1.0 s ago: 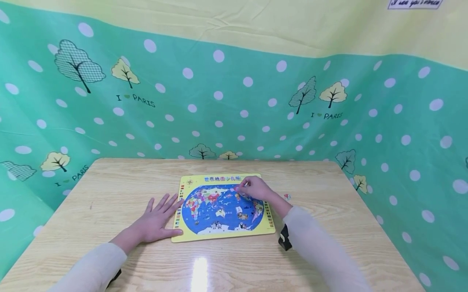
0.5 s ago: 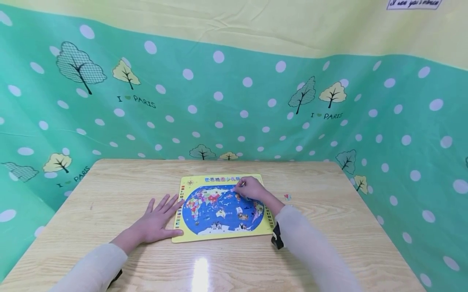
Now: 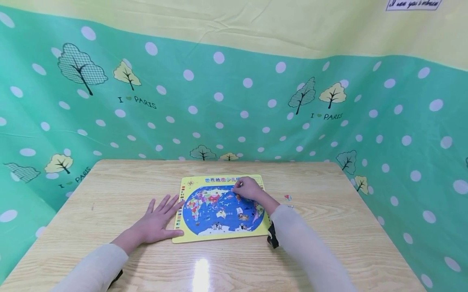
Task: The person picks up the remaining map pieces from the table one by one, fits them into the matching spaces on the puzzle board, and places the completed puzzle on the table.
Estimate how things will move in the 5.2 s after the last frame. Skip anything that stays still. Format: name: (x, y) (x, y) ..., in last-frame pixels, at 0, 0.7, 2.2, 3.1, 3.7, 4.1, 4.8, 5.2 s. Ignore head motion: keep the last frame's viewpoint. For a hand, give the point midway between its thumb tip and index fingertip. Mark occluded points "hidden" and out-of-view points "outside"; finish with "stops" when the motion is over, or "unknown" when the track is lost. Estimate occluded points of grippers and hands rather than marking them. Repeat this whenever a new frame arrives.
right hand: (231, 191) (229, 192) (228, 191) (229, 193) (239, 187) (253, 188) (274, 192) (280, 195)

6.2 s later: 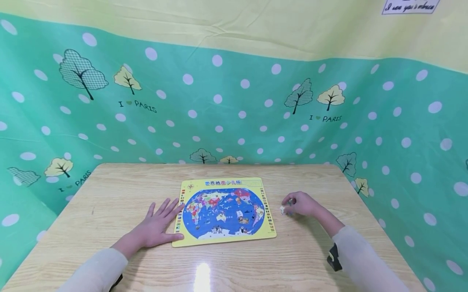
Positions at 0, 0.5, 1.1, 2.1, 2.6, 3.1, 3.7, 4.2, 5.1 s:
small white map piece: (283, 209) (282, 208) (281, 206) (281, 209) (279, 205) (272, 203) (256, 203) (242, 206) (228, 213)
right hand: (281, 209) (279, 211) (279, 209) (281, 206) (279, 203) (269, 202) (255, 202) (239, 205) (224, 213)

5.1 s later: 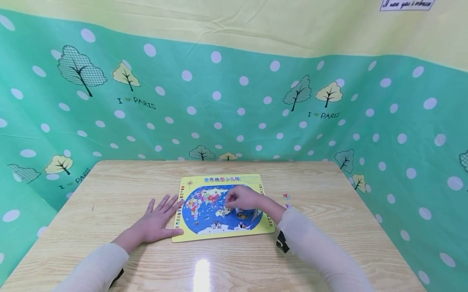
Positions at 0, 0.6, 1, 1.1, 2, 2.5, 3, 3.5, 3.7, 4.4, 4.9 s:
right hand: (223, 209) (218, 210) (215, 209) (215, 208) (217, 210) (214, 212) (214, 214) stops

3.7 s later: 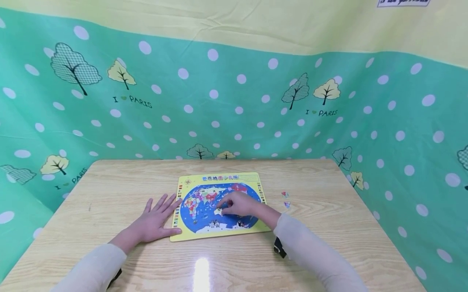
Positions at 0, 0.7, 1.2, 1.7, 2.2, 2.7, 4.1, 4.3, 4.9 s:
right hand: (215, 213) (215, 215) (214, 215) (220, 210) (245, 195) (269, 193) (288, 205) stops

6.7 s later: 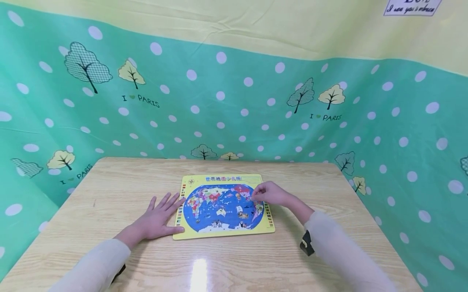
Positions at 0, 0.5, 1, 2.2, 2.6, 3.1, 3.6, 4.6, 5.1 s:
small purple map piece: (249, 199) (238, 202) (230, 204) (209, 209) (204, 211) (201, 212) (199, 212) stops
right hand: (249, 200) (238, 204) (229, 205) (208, 210) (203, 212) (199, 213) (197, 214) stops

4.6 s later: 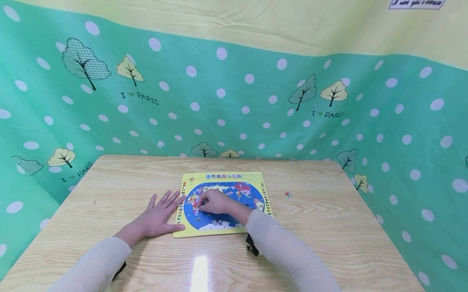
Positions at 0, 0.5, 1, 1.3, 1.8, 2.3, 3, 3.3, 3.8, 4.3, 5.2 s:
right hand: (194, 212) (194, 211) (191, 214) (191, 215) (191, 215) (190, 213) (206, 199) (218, 194) (238, 190) (260, 185) (283, 187)

